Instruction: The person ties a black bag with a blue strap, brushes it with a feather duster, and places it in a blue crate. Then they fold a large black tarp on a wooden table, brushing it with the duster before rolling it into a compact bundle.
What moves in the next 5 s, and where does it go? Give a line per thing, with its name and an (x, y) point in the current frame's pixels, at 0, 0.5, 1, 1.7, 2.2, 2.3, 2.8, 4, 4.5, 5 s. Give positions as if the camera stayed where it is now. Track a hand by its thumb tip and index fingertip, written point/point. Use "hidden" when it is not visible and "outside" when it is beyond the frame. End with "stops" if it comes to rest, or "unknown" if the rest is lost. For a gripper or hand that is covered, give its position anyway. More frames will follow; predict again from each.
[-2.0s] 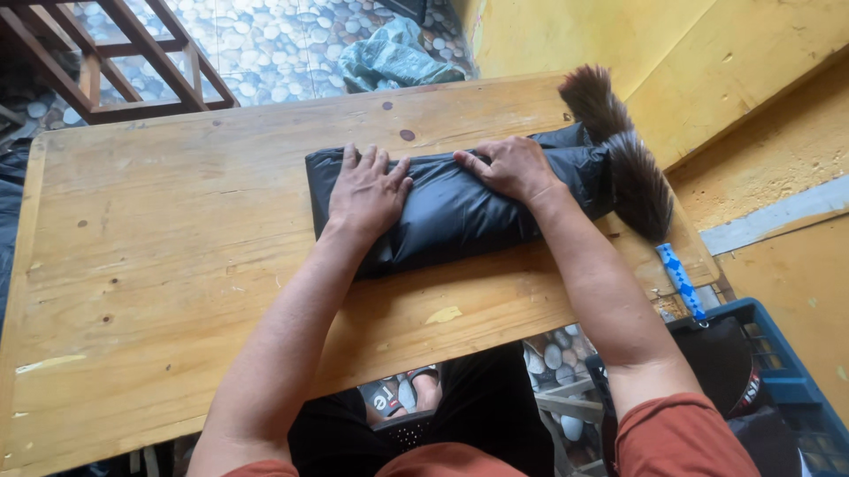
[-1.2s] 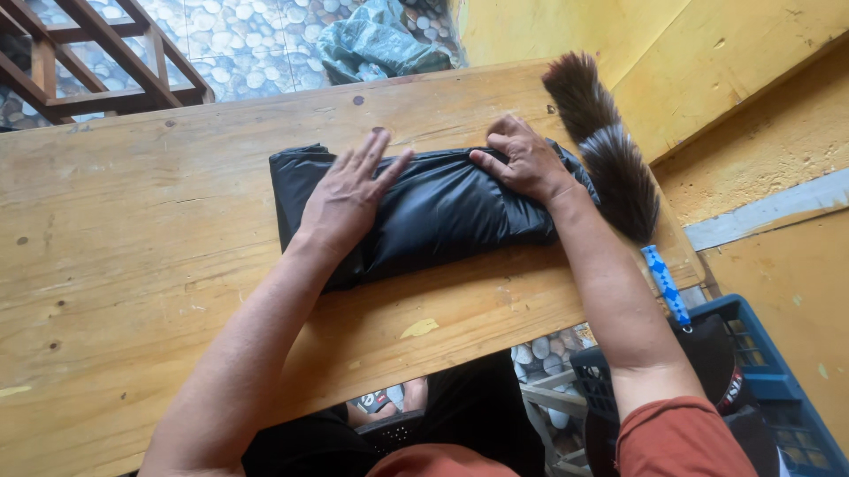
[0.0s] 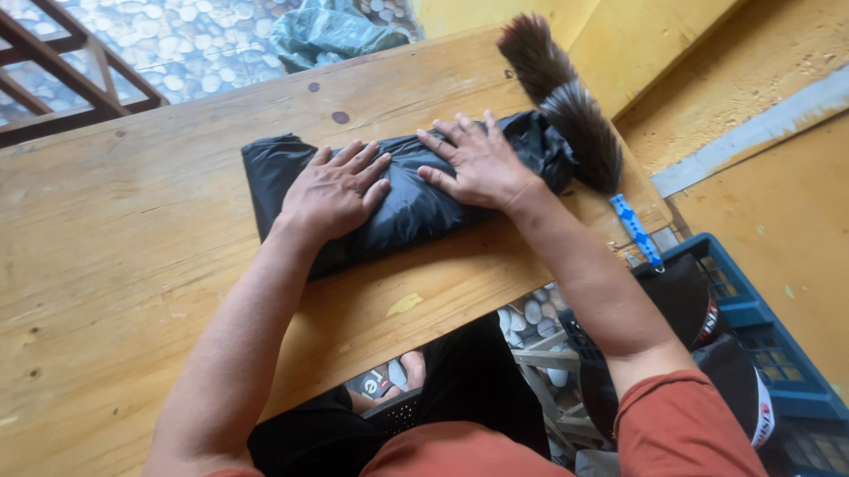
black tarp with blue patch: (405, 192) (405, 195) (404, 190) (406, 180) (402, 185) (397, 186) (374, 193) (376, 193) (369, 195) (352, 202)
left hand: (390, 189)/(392, 165) (399, 200)/(392, 166) (399, 197)/(392, 165) (399, 197)/(393, 166) (399, 198)/(391, 166) (399, 198)/(392, 166) (400, 198)/(394, 166) (397, 213)/(440, 194) (401, 211)/(435, 197) (407, 194)/(411, 193)
right hand: (419, 176)/(419, 142) (436, 163)/(425, 133) (553, 207)/(548, 213) (505, 156)/(511, 157) (504, 164)/(519, 159) (505, 172)/(514, 165) (489, 204)/(468, 169) (473, 183)/(514, 159) (431, 200)/(469, 157) (430, 225)/(421, 179)

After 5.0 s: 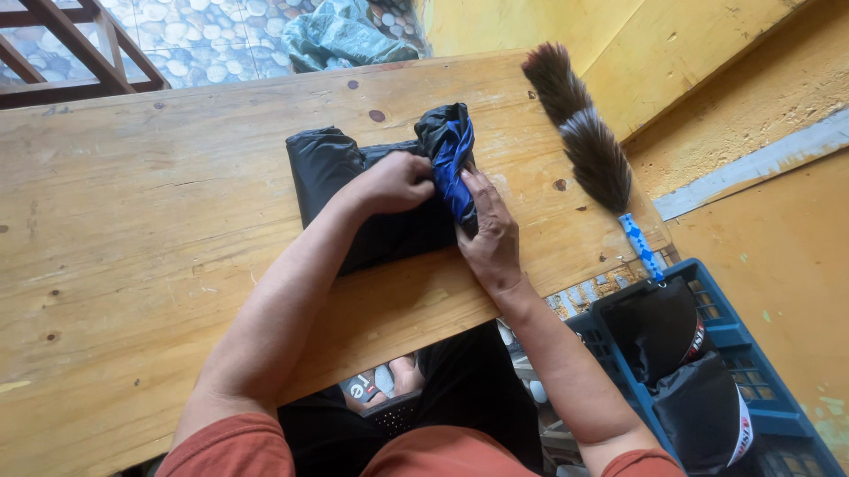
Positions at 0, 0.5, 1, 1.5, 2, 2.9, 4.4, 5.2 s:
black tarp with blue patch: (385, 196) (381, 197) (387, 196) (387, 197) (359, 189) (323, 199) (335, 194) (349, 207)
left hand: (437, 194)/(439, 195) (441, 176)/(428, 164) (431, 167)/(417, 167) (431, 158)/(414, 163) (338, 110)/(352, 111) (316, 144)/(292, 154) (294, 181)/(257, 187) (318, 230)/(253, 169)
right hand: (459, 225)/(460, 179) (454, 242)/(438, 197) (443, 206)/(472, 189) (435, 210)/(464, 196) (395, 223)/(402, 190) (346, 267)/(308, 230) (358, 194)/(368, 166) (357, 167)/(378, 166)

